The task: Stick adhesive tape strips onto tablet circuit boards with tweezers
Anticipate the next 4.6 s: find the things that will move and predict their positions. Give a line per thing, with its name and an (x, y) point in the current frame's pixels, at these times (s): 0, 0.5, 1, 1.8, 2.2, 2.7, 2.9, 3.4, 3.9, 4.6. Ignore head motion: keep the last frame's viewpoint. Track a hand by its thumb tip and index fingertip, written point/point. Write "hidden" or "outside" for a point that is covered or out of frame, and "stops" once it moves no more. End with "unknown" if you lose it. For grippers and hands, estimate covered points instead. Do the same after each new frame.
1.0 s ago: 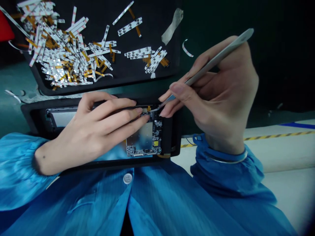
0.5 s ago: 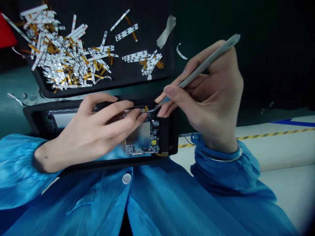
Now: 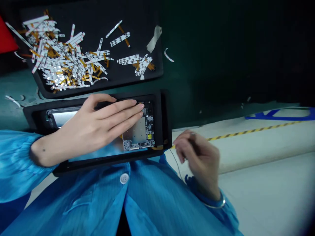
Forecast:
metal tweezers: (192, 139) (176, 157) (162, 167) (156, 168) (154, 168) (153, 167) (150, 164) (148, 158) (147, 157) (150, 158)
orange flex ribbon cable: (157, 148) (157, 150) (151, 152) (151, 153) (151, 153) (150, 152) (149, 151) (147, 151) stops
left hand: (121, 121)/(146, 114) (126, 120)/(137, 113) (117, 114)/(131, 106) (147, 141)/(141, 143) (142, 142)/(140, 145) (142, 143)/(139, 146) (140, 144)/(141, 145) (138, 147)/(139, 147) (137, 148)/(140, 150) (138, 154)/(139, 153)
right hand: (178, 137)/(175, 144) (160, 149)/(163, 152) (153, 152)/(150, 156) (152, 153)/(150, 157) (152, 155)/(149, 157) (150, 155)/(149, 157) (150, 154)/(149, 155) (148, 155)/(149, 151) (147, 154)/(148, 152) (149, 151)/(147, 152)

